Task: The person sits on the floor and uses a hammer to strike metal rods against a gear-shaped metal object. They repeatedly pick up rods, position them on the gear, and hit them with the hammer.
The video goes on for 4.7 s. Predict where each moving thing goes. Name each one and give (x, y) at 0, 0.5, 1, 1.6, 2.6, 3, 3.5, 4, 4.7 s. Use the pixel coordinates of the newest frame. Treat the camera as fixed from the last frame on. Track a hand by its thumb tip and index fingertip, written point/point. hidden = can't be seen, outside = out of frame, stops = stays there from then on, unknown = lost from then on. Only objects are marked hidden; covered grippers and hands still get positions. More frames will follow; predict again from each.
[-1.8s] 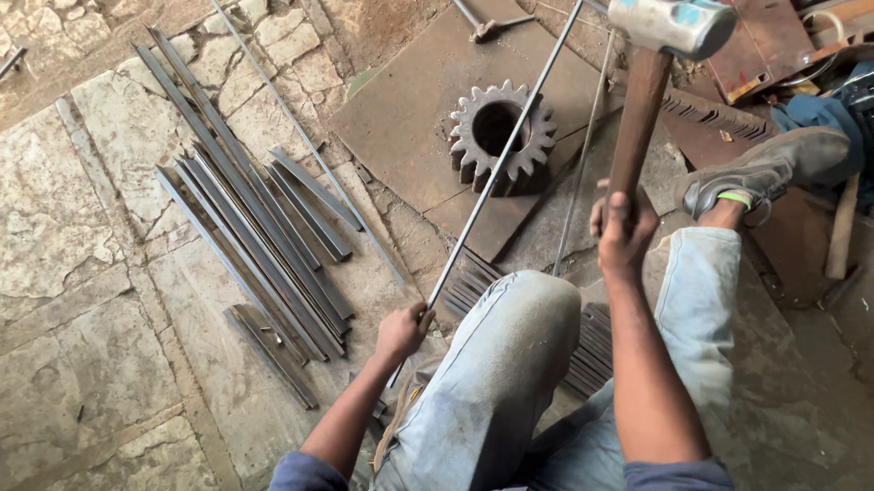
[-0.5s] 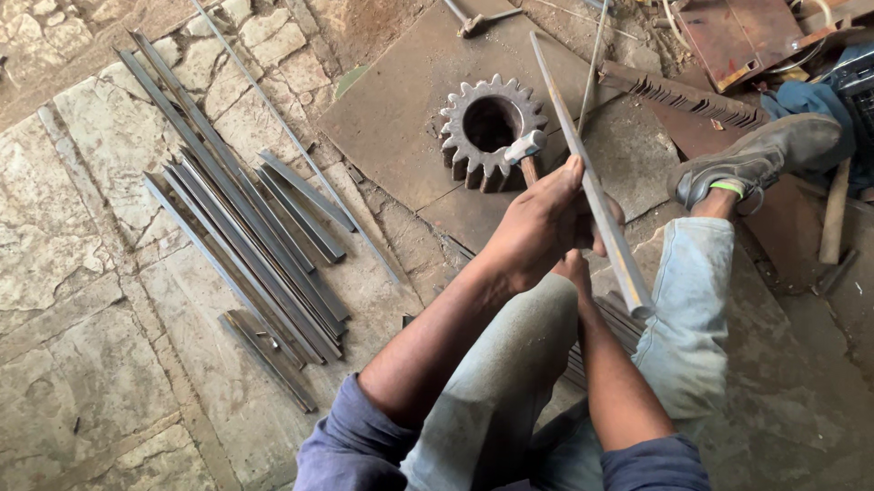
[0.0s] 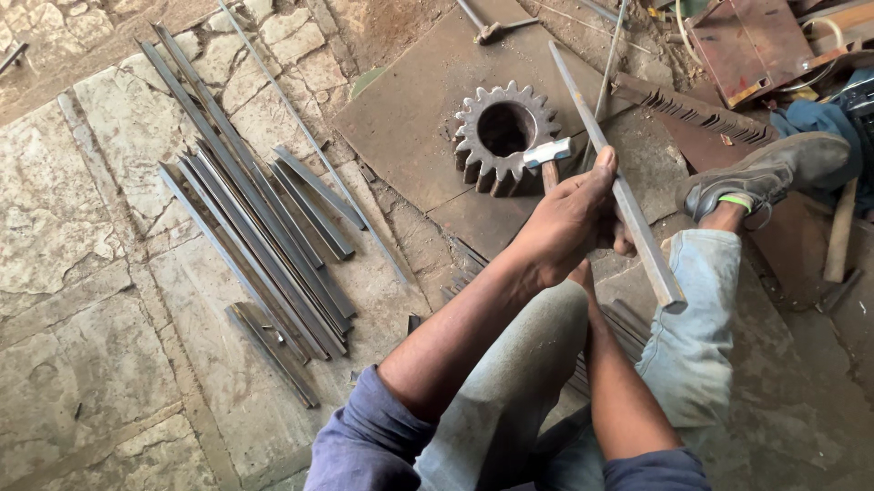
wooden-handled hammer: (552, 181) (575, 209) (581, 146) (565, 151) (542, 249) (541, 264) (551, 282) (536, 244) (547, 254)
long thin steel rod: (602, 147) (507, 188) (503, 173) (476, 227) (400, 165) (386, 70) (625, 216) (661, 192) (496, 193)
left hand: (604, 157)/(628, 203) (490, 219)/(504, 229) (446, 279)/(445, 277) (402, 359)/(402, 356) outside (430, 52)/(420, 27) (612, 275)/(634, 239) (658, 237)/(692, 280) (456, 244)/(457, 259)
right hand: (560, 241)/(553, 260) (590, 247)/(570, 271) (578, 202)/(577, 213) (576, 195)/(574, 206) (555, 294)/(551, 308) (551, 291)/(546, 310) (547, 290)/(548, 306) (548, 291)/(563, 268) (561, 285)/(548, 304)

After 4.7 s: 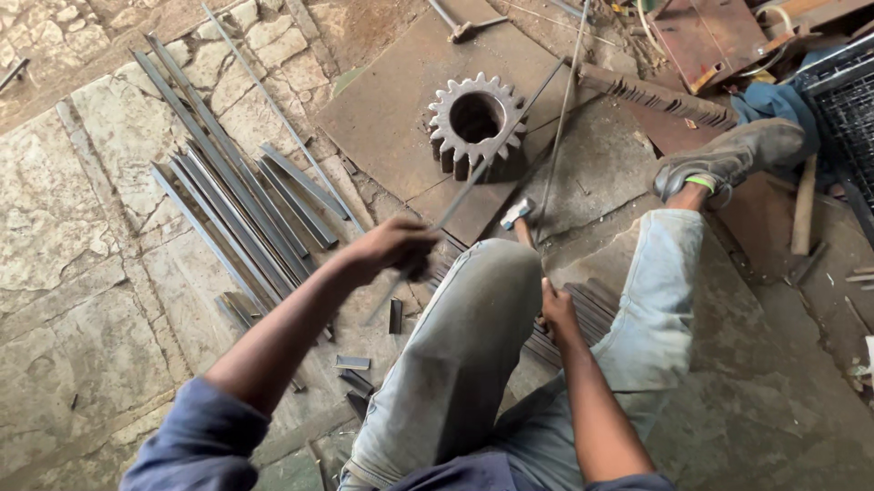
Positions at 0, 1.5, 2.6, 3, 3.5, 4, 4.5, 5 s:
wooden-handled hammer: (530, 248) (520, 158) (528, 184) (527, 183) (558, 144) (532, 158) (516, 169) (526, 185)
long thin steel rod: (471, 184) (433, 221) (551, 83) (547, 86) (465, 174) (462, 190) (512, 129) (560, 99)
left hand: (436, 234)/(438, 248) (333, 363)/(328, 357) (579, 150)/(600, 186) (566, 143)/(589, 173) (425, 276)/(427, 293) (415, 305)/(415, 323) (500, 189)/(526, 202) (579, 152)/(613, 188)
right hand: (544, 278)/(534, 296) (532, 195)/(537, 202) (577, 227)/(568, 243) (561, 226)/(553, 246) (562, 204)/(550, 219) (535, 198)/(543, 208) (536, 221)/(544, 239) (568, 229)/(562, 250)

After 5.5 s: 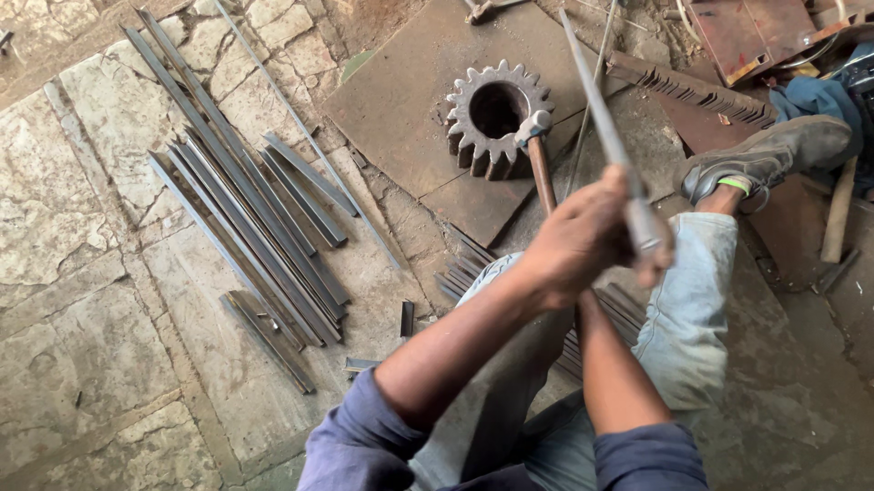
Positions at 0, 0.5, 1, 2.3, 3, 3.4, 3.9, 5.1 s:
wooden-handled hammer: (542, 177) (584, 141) (573, 121) (613, 247) (609, 270) (605, 269) (603, 262) (602, 259)
long thin steel rod: (598, 109) (514, 132) (500, 149) (340, 196) (336, 127) stops
long thin steel rod: (586, 116) (586, 116) (586, 116) (586, 116) (586, 116) (586, 116) (676, 84) (684, 163)
left hand: (597, 171)/(640, 217) (460, 228)/(459, 230) (446, 252)/(441, 251) (358, 323)/(365, 331) (448, 199)/(438, 188) (558, 260)/(546, 234) (574, 248)/(569, 243) (584, 191)/(581, 181)
right hand: (561, 224)/(552, 250) (586, 208)/(574, 226) (584, 181)/(569, 203) (602, 259)/(594, 279) (595, 289)/(591, 304) (587, 302)/(585, 318) (579, 296)/(575, 313) (576, 283)/(575, 300)

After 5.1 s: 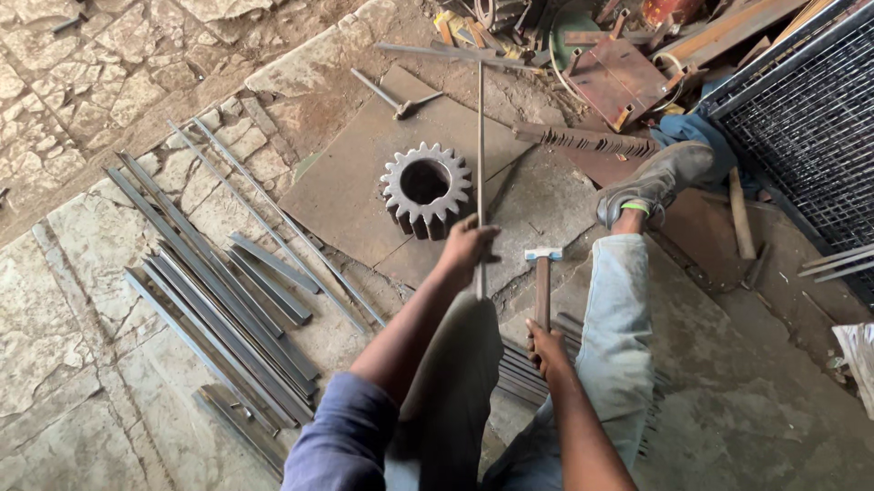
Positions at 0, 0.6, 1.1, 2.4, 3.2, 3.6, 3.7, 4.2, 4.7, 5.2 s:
wooden-handled hammer: (544, 293) (542, 305) (546, 319) (533, 255) (494, 146) (496, 204) (494, 223) (489, 232) (482, 221) (489, 227)
long thin steel rod: (481, 177) (497, 142) (490, 131) (440, 156) (412, 208) (406, 242) (407, 240) (421, 183) (451, 130) (458, 123)
left hand: (498, 232)/(495, 225) (509, 207)/(548, 198) (521, 184)/(546, 198) (424, 258)/(422, 270) (394, 344)/(400, 350) (384, 387)/(389, 392) (390, 370)/(395, 381) (440, 241)/(457, 239) (487, 182)/(518, 191) (496, 156)/(520, 202)
right hand: (526, 319)/(529, 335) (528, 320)/(531, 336) (532, 323)/(534, 339) (528, 300)/(533, 310) (501, 200)/(494, 211) (505, 244)/(504, 261) (510, 251)/(510, 269) (501, 263)/(504, 278) (501, 270)/(506, 273) (501, 271)/(506, 275)

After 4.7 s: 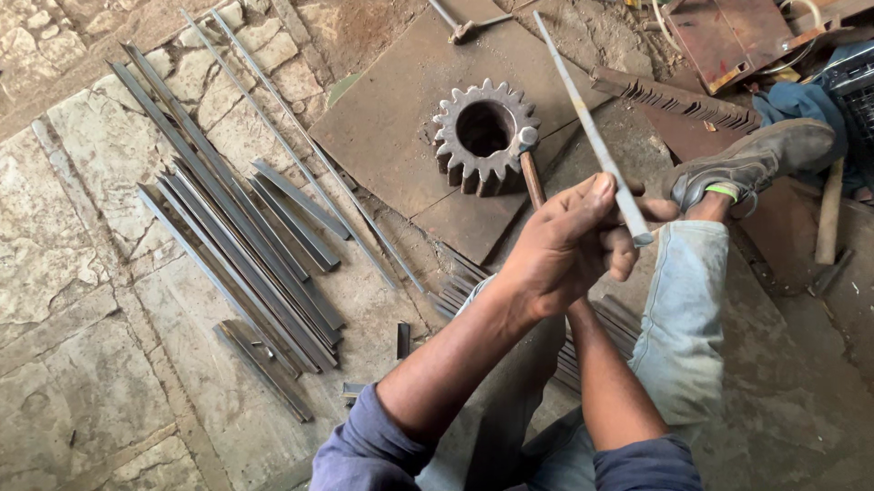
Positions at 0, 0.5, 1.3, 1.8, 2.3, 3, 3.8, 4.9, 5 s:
wooden-handled hammer: (533, 184) (539, 192) (558, 183) (544, 159) (538, 163) (536, 197) (541, 205) (590, 131) (559, 143)
long thin steel rod: (584, 116) (596, 107) (492, 160) (454, 235) (446, 251) (499, 170) (636, 149) (486, 182) (489, 170)
left hand: (599, 181)/(637, 197) (616, 144)/(636, 212) (425, 281)/(427, 294) (389, 352)/(393, 363) (373, 393)/(376, 407) (455, 287)/(469, 284) (655, 226)/(681, 267) (420, 312)/(408, 315) (420, 314)/(409, 318)
right hand: (547, 245)/(548, 246) (546, 246)/(549, 248) (571, 232)/(556, 251) (557, 200)/(554, 217) (552, 202)/(551, 222) (547, 237)/(547, 253) (577, 255)/(566, 270) (577, 206)/(566, 210) (557, 205)/(554, 213)

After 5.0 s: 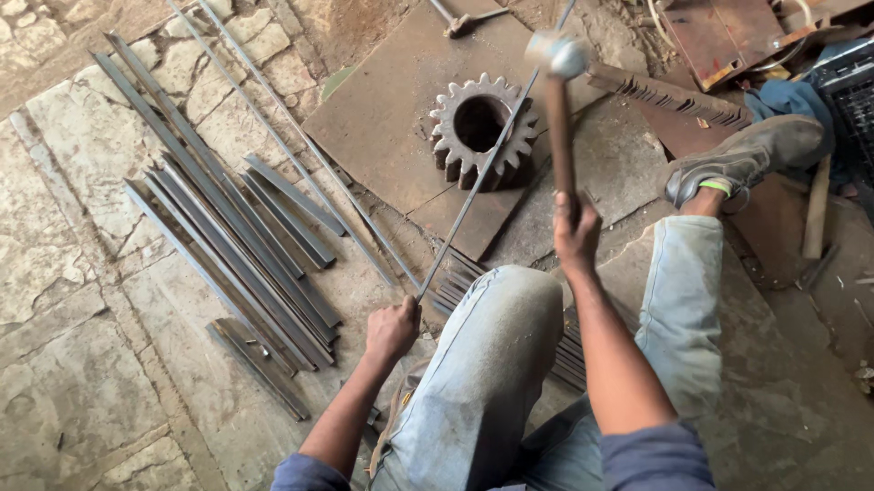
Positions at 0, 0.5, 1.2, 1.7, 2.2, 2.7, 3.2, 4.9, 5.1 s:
wooden-handled hammer: (561, 134) (550, 191) (538, 189) (539, 196) (552, 208) (584, 138) (571, 133) (537, 172) (549, 197)
long thin steel rod: (489, 161) (498, 157) (630, 116) (645, 112) (509, 160) (529, 95) (517, 106) (616, 103) (532, 133)
left hand: (420, 306)/(409, 311) (441, 311)/(438, 326) (649, 195)/(670, 239) (660, 156)/(688, 229) (476, 253)/(477, 280) (477, 204)/(470, 213) (469, 222)/(464, 231) (613, 161)/(656, 186) (517, 172)/(534, 186)
right hand: (560, 196)/(556, 204) (556, 230)/(555, 245) (577, 243)/(567, 259) (562, 241)/(555, 261) (565, 246)/(555, 268) (578, 202)/(572, 212) (571, 193)/(565, 205) (560, 229)/(555, 233) (563, 237)/(558, 257)

